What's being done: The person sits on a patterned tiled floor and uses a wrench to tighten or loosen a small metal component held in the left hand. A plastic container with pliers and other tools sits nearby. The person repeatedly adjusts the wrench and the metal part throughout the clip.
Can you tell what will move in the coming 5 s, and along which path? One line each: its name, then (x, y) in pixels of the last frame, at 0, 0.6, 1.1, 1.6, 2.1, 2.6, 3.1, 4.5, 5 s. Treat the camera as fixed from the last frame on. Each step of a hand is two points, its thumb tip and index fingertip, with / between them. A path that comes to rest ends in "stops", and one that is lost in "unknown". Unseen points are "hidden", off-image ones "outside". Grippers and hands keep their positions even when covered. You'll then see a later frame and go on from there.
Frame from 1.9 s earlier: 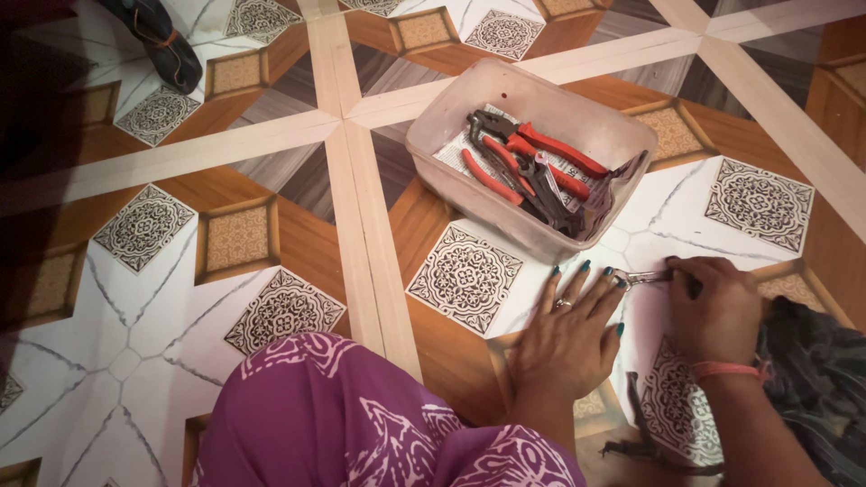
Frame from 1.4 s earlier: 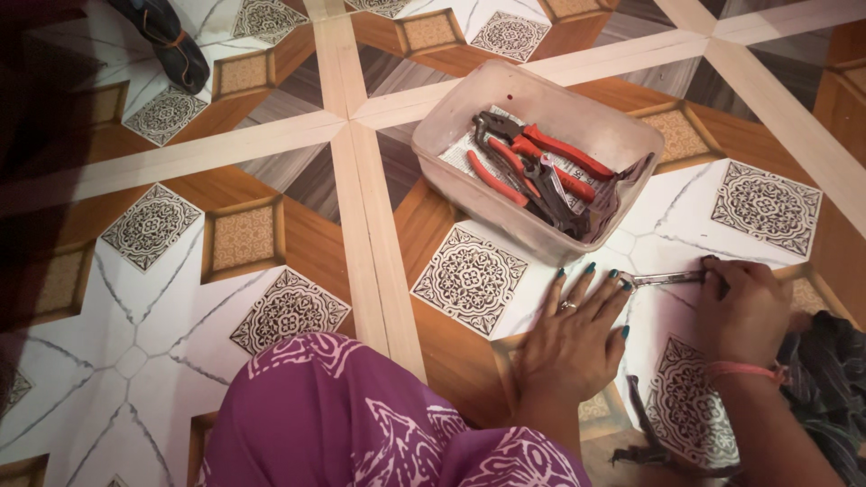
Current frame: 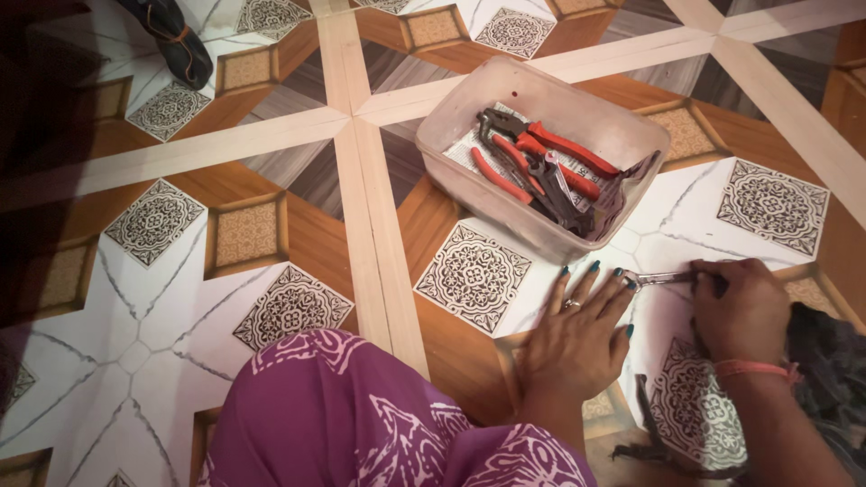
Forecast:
silver open-ended wrench: (674, 277) (668, 279) (683, 275) (682, 276) (702, 274) (676, 279) (679, 278) (704, 275) (656, 279)
dark striped cloth: (821, 372) (822, 383) (797, 376) (794, 373) (792, 375) (833, 380) (835, 381) (802, 373) (812, 370)
right hand: (701, 275)/(700, 270) (682, 284)/(681, 274) (647, 290)/(650, 278) (642, 295)/(654, 286) (643, 283)/(643, 272) (703, 276)/(701, 267) (713, 276)/(720, 274) (645, 284)/(639, 273) (675, 274)/(674, 267)

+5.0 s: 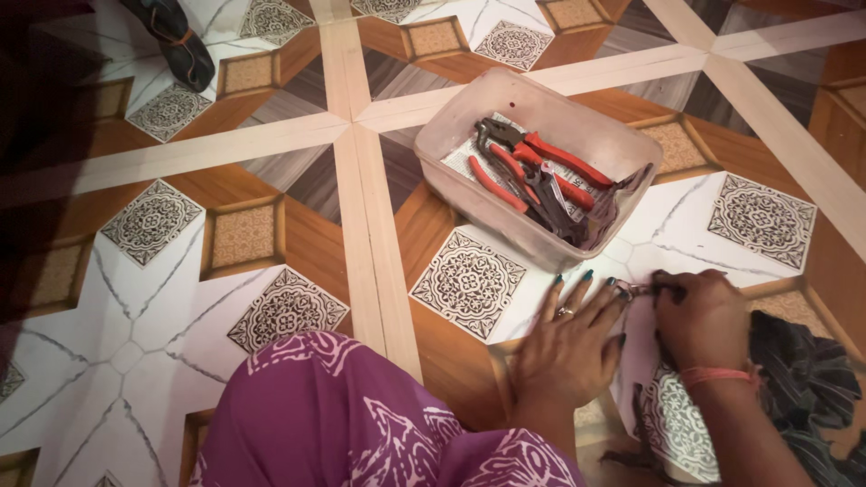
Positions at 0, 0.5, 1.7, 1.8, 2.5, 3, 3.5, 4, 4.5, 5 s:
silver open-ended wrench: (644, 288) (667, 284) (664, 286) (666, 287) (635, 289) (652, 288) (666, 285) (668, 284) (665, 285) (673, 284)
dark striped cloth: (794, 379) (807, 374) (809, 377) (813, 376) (796, 381) (803, 378) (811, 375) (814, 380) (810, 388) (782, 381)
right hand: (663, 284)/(663, 276) (705, 283)/(703, 275) (696, 288)/(703, 280) (700, 287)/(708, 279) (652, 290)/(658, 276) (673, 285)/(670, 277) (718, 279)/(724, 275) (722, 283)/(736, 287) (686, 287)/(695, 290) (631, 308)/(639, 294)

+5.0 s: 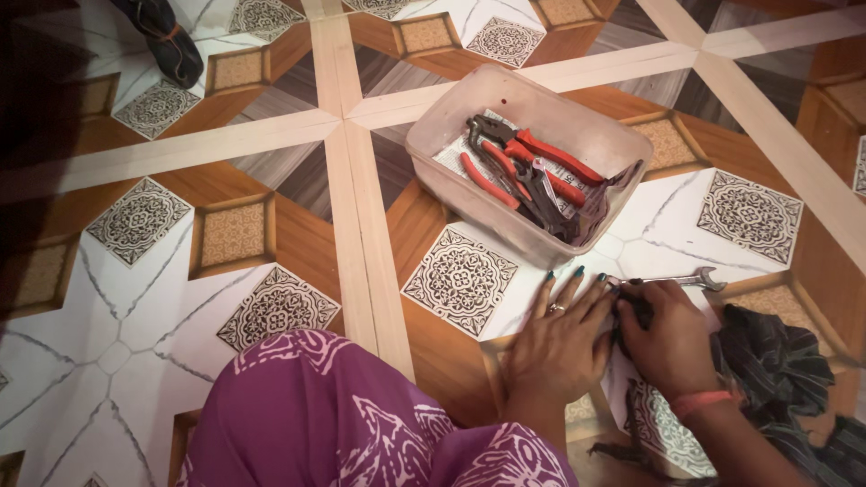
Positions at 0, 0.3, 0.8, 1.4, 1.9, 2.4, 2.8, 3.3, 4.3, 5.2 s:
silver open-ended wrench: (664, 280) (667, 280) (668, 279) (672, 282) (674, 288) (681, 279) (657, 272) (664, 260) (684, 285) (667, 281)
dark striped cloth: (771, 376) (769, 376) (768, 372) (774, 376) (775, 378) (768, 366) (747, 365) (677, 353) (697, 350) (671, 348)
left hand: (606, 340)/(607, 290) (605, 337)/(608, 288) (605, 339)/(605, 286) (610, 339)/(606, 282) (615, 312)/(622, 284) (618, 305)/(619, 300) (617, 285)/(618, 283) (654, 286)/(648, 278) (674, 287)/(684, 289) (661, 271)/(666, 283)
right hand: (622, 304)/(630, 291) (619, 319)/(629, 287) (612, 315)/(629, 281) (624, 332)/(626, 283) (647, 337)/(655, 301) (669, 322)/(663, 301) (664, 308)/(652, 285) (670, 293)/(671, 279) (701, 288)/(711, 265) (674, 286)/(677, 268)

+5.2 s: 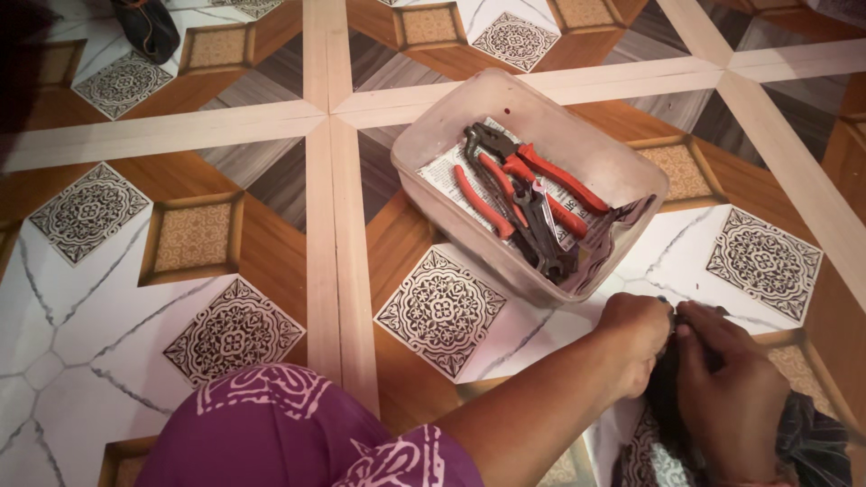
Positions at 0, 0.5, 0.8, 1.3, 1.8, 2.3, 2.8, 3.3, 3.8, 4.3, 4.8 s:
silver open-ended wrench: (674, 319) (673, 319) (674, 327) (680, 309) (682, 321) (684, 332) (678, 313) (672, 293) (696, 267) (708, 255) (678, 246)
dark striped cloth: (677, 399) (692, 389) (684, 393) (683, 387) (675, 390) (696, 396) (679, 390) (686, 391) (691, 397) (679, 400) (682, 385)
left hand: (667, 308)/(673, 322) (667, 308)/(677, 316) (670, 304)/(674, 317) (664, 295)/(675, 316) (666, 298)/(676, 317) (676, 304)/(685, 318) (670, 303)/(670, 318) (687, 310)/(680, 309) (710, 272)/(694, 265) (724, 275)/(719, 278) (693, 247)/(696, 260)
right hand: (684, 330)/(688, 310) (709, 324)/(729, 303) (693, 330)/(712, 310) (686, 330)/(705, 307) (662, 335)/(682, 311) (699, 330)/(709, 311) (665, 338)/(682, 308) (696, 328)/(707, 294) (707, 329)/(712, 302) (708, 325)/(707, 305) (720, 312)/(698, 301)

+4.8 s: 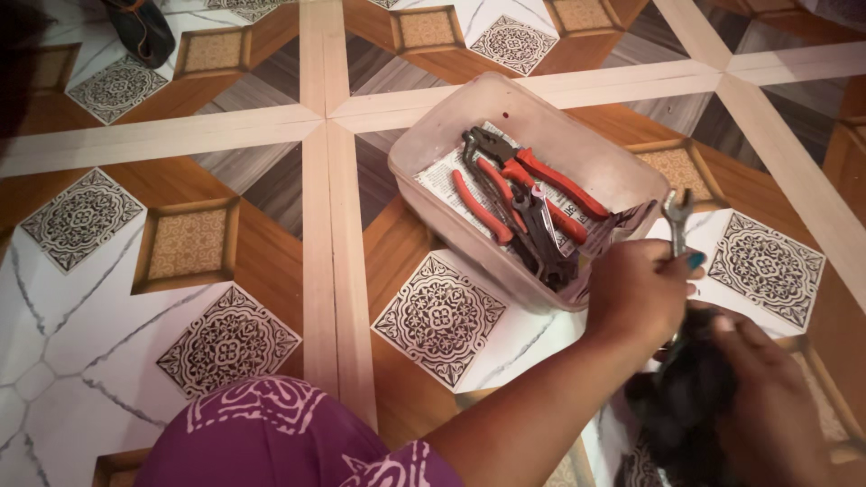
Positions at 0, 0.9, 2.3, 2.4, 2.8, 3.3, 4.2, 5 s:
silver open-ended wrench: (678, 257) (665, 256) (707, 268) (696, 264) (676, 254) (687, 271) (697, 310) (711, 337)
dark striped cloth: (683, 399) (680, 402) (684, 423) (686, 419) (687, 388) (683, 416) (740, 391) (723, 407)
left hand: (694, 259)/(696, 272) (672, 262)/(685, 262) (714, 279)/(728, 278) (708, 268)/(718, 267) (683, 246)/(695, 244) (693, 260)/(707, 266) (675, 354)/(671, 331) (685, 357)/(695, 354)
right hand: (722, 324)/(699, 312) (733, 331)/(701, 317) (717, 343)/(705, 354) (722, 342)/(706, 344) (768, 328)/(713, 316) (724, 336)/(700, 331) (822, 318)/(772, 315) (762, 331)/(744, 331)

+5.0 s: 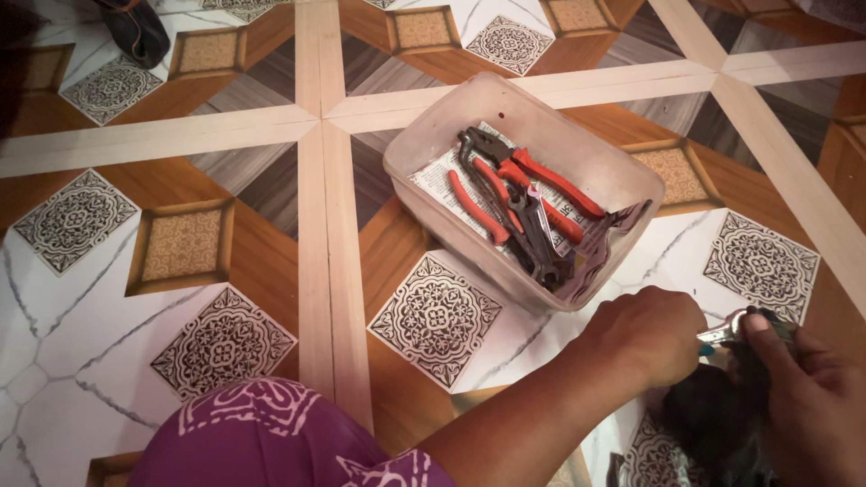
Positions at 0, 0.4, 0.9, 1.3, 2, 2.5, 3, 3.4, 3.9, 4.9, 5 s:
silver open-ended wrench: (709, 335) (728, 336) (736, 328) (719, 317) (714, 326) (745, 342) (746, 336) (693, 263) (682, 272) (685, 274) (692, 282)
dark striped cloth: (721, 406) (739, 411) (759, 411) (718, 396) (713, 407) (740, 414) (746, 408) (729, 389) (695, 394) stops
left hand: (683, 355)/(693, 353) (711, 344)/(720, 358) (719, 333)/(740, 330) (704, 329)/(723, 329) (688, 347)/(694, 339) (710, 362)/(722, 357) (729, 351)/(741, 350) (701, 264)/(700, 259) (680, 247)/(674, 246) (707, 274)/(722, 284) (722, 280)/(719, 298)
right hand: (760, 329)/(743, 329) (777, 329)/(762, 337) (852, 340)/(859, 346) (805, 323)/(757, 315) (759, 335)/(739, 318) (809, 350)/(780, 340) (825, 342)/(812, 340) (811, 327)/(779, 313) (723, 325)/(726, 308) (715, 329)/(724, 299) (725, 323)/(726, 300)

